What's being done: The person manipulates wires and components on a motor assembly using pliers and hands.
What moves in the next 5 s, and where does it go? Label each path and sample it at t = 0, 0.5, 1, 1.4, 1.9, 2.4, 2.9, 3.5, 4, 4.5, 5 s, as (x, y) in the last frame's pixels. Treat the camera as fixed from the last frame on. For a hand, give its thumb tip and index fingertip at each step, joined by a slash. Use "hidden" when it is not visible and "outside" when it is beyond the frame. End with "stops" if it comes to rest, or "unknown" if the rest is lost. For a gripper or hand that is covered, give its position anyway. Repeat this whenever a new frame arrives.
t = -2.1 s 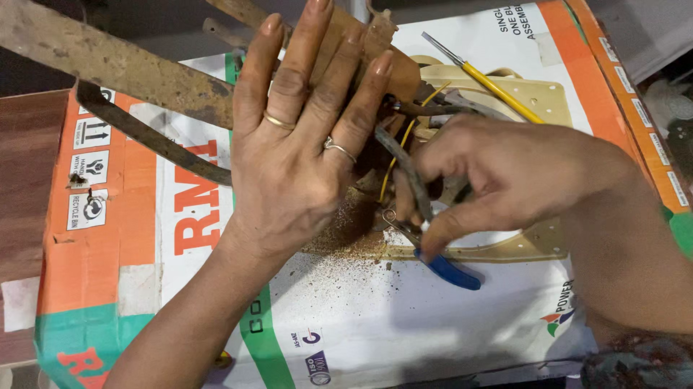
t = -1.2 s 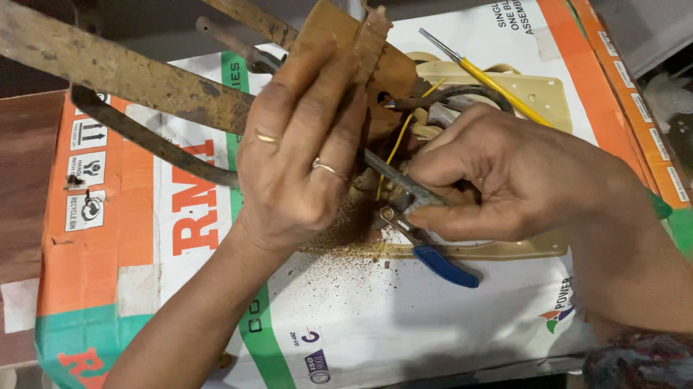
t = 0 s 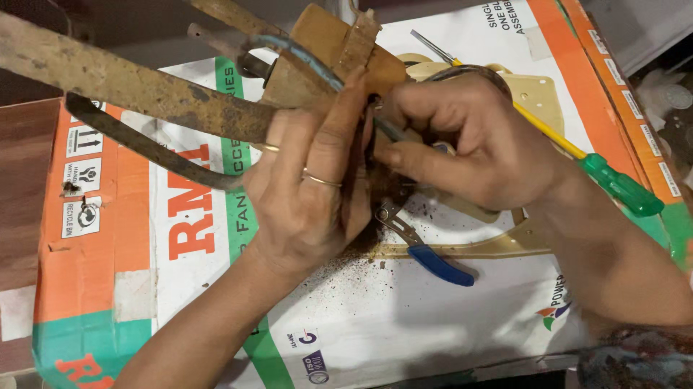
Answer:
dark gray power cable: (390, 130) (363, 158) (390, 120) (430, 223) (417, 177) (406, 224) (427, 239) (433, 239) (450, 243) stops
left hand: (361, 124)/(356, 71) (390, 135)/(358, 89) (403, 161)/(416, 106) (448, 219)/(437, 214) (409, 209)/(403, 188) (343, 145)/(338, 81) (353, 137)/(335, 57) (341, 133)/(340, 103) (340, 124)/(335, 83) (359, 132)/(360, 80) (373, 134)/(380, 110)
right hand: (390, 161)/(410, 160) (412, 260)/(430, 220) (437, 121)/(418, 47) (387, 104)/(370, 37) (425, 99)/(391, 32) (402, 83)/(403, 37) (403, 90)/(393, 49) (409, 89)/(418, 67) (413, 123)/(430, 116) (413, 96)/(430, 79) (418, 108)/(424, 72)

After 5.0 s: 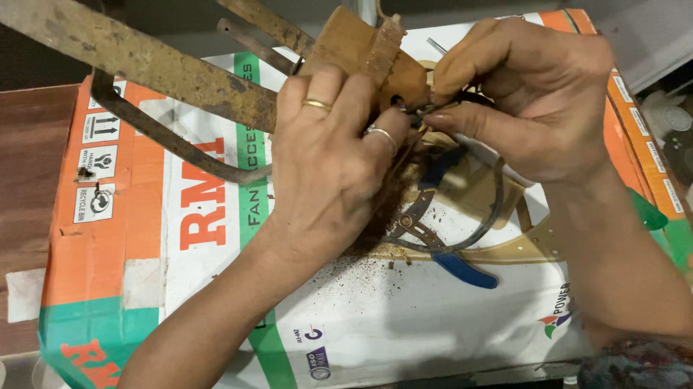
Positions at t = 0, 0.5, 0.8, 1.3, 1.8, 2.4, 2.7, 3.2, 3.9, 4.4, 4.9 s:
dark gray power cable: (466, 243) (472, 247) (464, 245) (458, 246) (453, 256) (464, 252) (462, 255) (464, 265) (482, 296) (477, 275) (485, 271)
left hand: (392, 135)/(400, 112) (386, 106)/(381, 95) (385, 112)/(376, 88) (383, 126)/(390, 87) (389, 126)/(389, 98) (391, 138)/(398, 101) (395, 134)/(388, 113) (376, 132)/(378, 103) (390, 125)/(386, 111) (399, 132)/(389, 119) (398, 130)/(397, 108)
right hand: (437, 112)/(445, 77) (443, 38)/(463, 5) (410, 112)/(395, 78) (406, 86)/(428, 96) (414, 66)/(436, 95) (415, 114)/(420, 90) (430, 102)/(439, 98) (418, 111)/(429, 98) (436, 111)/(440, 108) (415, 112)/(423, 104) (421, 103)/(439, 75)

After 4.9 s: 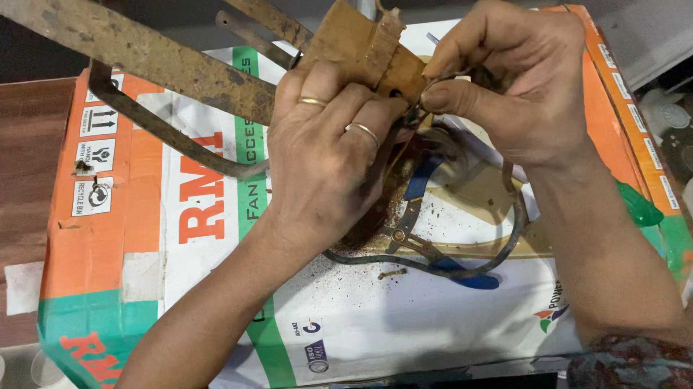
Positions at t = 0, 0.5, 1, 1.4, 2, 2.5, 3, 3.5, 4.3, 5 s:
dark gray power cable: (485, 267) (493, 272) (491, 266) (492, 270) (488, 262) (484, 264) (476, 256) (478, 256) (474, 258) (480, 273)
left hand: (400, 125)/(400, 103) (397, 135)/(388, 118) (384, 135)/(397, 96) (409, 120)/(396, 112) (394, 118)/(383, 117) (408, 137)/(400, 113) (382, 125)/(371, 90) (397, 134)/(403, 77) (373, 136)/(378, 101) (378, 122)/(378, 79)
right hand: (424, 98)/(442, 70) (432, 124)/(438, 108) (434, 100)/(438, 92) (440, 94)/(445, 99) (415, 116)/(435, 79) (433, 105)/(427, 102) (425, 90)/(455, 100) (466, 46)/(455, 36) (429, 104)/(443, 104) (435, 114)/(435, 99)

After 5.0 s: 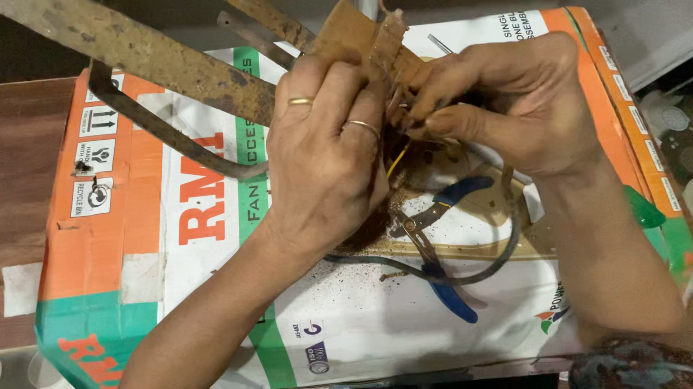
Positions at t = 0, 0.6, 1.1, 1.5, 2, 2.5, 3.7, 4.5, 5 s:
dark gray power cable: (482, 274) (462, 276) (467, 273) (464, 274) (462, 278) (462, 278) (452, 278) (460, 272) (466, 274)
left hand: (379, 123)/(380, 80) (397, 138)/(398, 107) (411, 132)/(411, 107) (399, 138)/(403, 123) (392, 133)/(389, 121) (411, 140)/(399, 128) (413, 138)/(394, 138) (409, 141)/(394, 129) (398, 142)/(404, 123)
right hand: (437, 115)/(437, 100) (429, 95)/(428, 88) (422, 113)/(431, 96) (430, 97)/(436, 100) (429, 98)/(428, 93) (425, 97)/(434, 105) (431, 96)/(442, 105) (468, 52)/(467, 68) (435, 119)/(436, 97)

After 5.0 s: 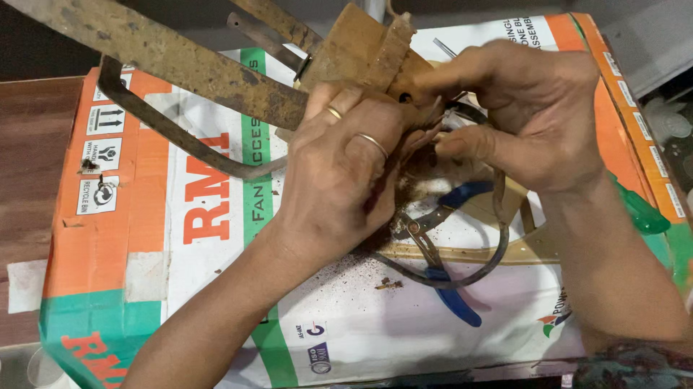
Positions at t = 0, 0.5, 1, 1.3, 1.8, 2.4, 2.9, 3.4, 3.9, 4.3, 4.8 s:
dark gray power cable: (474, 278) (483, 287) (488, 287) (479, 287) (489, 280) (465, 268) (474, 274) (456, 267) (453, 253) (452, 253) (432, 262)
left hand: (407, 145)/(415, 126) (404, 145)/(402, 130) (416, 121)/(405, 120) (397, 115)/(389, 108) (380, 128)/(389, 88) (340, 113)/(354, 65) (357, 117)/(371, 79) (360, 92)/(357, 62) (351, 113)/(375, 56) (365, 94)/(381, 52) (357, 89)/(371, 52)
right hand: (444, 122)/(446, 101) (440, 92)/(444, 106) (451, 91)/(450, 101) (475, 81)/(447, 61) (498, 54)/(485, 63) (446, 118)/(446, 102) (420, 159)/(408, 134) (455, 98)/(456, 68) (422, 115)/(414, 88) (434, 122)/(431, 103) (412, 135)/(412, 121)

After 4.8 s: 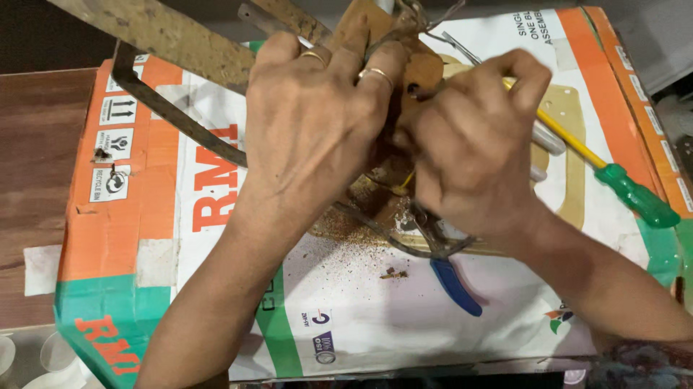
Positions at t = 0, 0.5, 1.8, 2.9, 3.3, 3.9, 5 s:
left hand: (367, 81)/(381, 44) (379, 86)/(395, 48) (376, 90)/(389, 54) (369, 90)/(387, 53) (376, 89)/(406, 26) (391, 123)/(406, 54) (359, 81)/(363, 37)
right hand: (420, 128)/(421, 114) (437, 131)/(439, 116) (427, 137)/(431, 120) (427, 119)/(430, 110) (400, 150)/(406, 145) (434, 130)/(433, 109) (406, 148)/(410, 129)

